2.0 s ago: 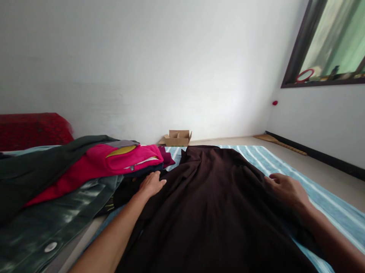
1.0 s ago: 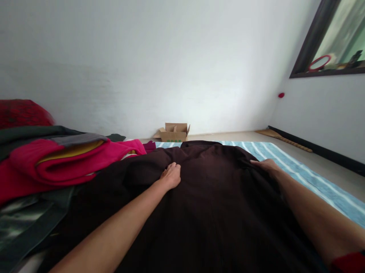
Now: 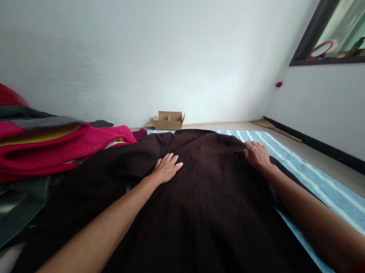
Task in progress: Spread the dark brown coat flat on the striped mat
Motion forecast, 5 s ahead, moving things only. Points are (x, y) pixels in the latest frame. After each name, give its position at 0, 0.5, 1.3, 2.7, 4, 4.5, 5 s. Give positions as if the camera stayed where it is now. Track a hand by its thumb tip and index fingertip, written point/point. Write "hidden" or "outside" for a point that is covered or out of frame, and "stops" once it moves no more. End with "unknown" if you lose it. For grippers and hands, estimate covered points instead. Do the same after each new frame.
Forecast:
dark brown coat: (202, 190) (205, 226) (203, 257) (205, 204) (208, 206) (209, 211) (210, 212)
left hand: (181, 165)/(177, 157) (183, 209)/(182, 198) outside outside (139, 247)/(146, 241) (141, 250)/(150, 238) (144, 256)/(151, 248)
right hand: (245, 151)/(244, 148) (264, 216)/(258, 207) outside (266, 247)/(247, 227) (256, 266)/(229, 251) outside/(248, 248) outside

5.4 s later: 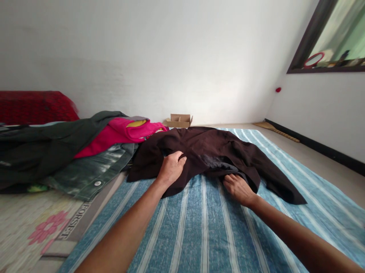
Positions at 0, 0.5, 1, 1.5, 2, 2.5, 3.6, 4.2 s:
dark brown coat: (206, 152) (205, 160) (206, 161) (205, 161) (206, 162) (206, 162) (203, 168) (203, 170)
left hand: (185, 157)/(186, 158) (199, 208)/(201, 212) (193, 218)/(196, 221) (188, 219)/(194, 221) (182, 198)/(182, 200) (177, 178)/(175, 172) (134, 202)/(130, 204) (133, 202)/(132, 202)
right hand: (227, 185)/(227, 189) (209, 222)/(206, 225) (206, 227)/(206, 232) (208, 228)/(207, 235) (202, 214)/(197, 205) (203, 215)/(197, 207) (210, 213)/(207, 207) (265, 205)/(258, 197)

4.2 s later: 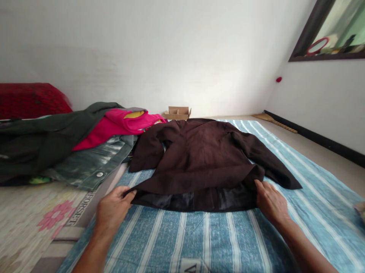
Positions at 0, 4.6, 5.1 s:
left hand: (135, 191)/(134, 191) (173, 147)/(169, 148) unknown
right hand: (262, 190)/(256, 184) (219, 149)/(222, 145) (194, 169)/(192, 159)

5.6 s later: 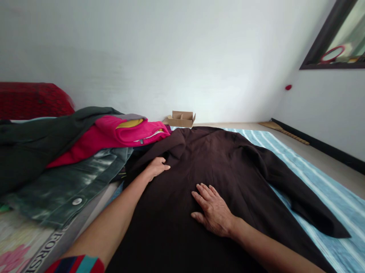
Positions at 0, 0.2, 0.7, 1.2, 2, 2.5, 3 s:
left hand: (170, 166)/(168, 164) (166, 165)/(167, 163) (186, 181)/(184, 171) (203, 184)/(198, 173) (204, 201)/(194, 186) (200, 206)/(191, 190) outside/(271, 255)
right hand: (193, 216)/(193, 193) (196, 219)/(197, 194) (227, 201)/(232, 185) (241, 201)/(246, 187) (256, 226)/(261, 207) (302, 263)/(281, 226) (327, 267)/(297, 226)

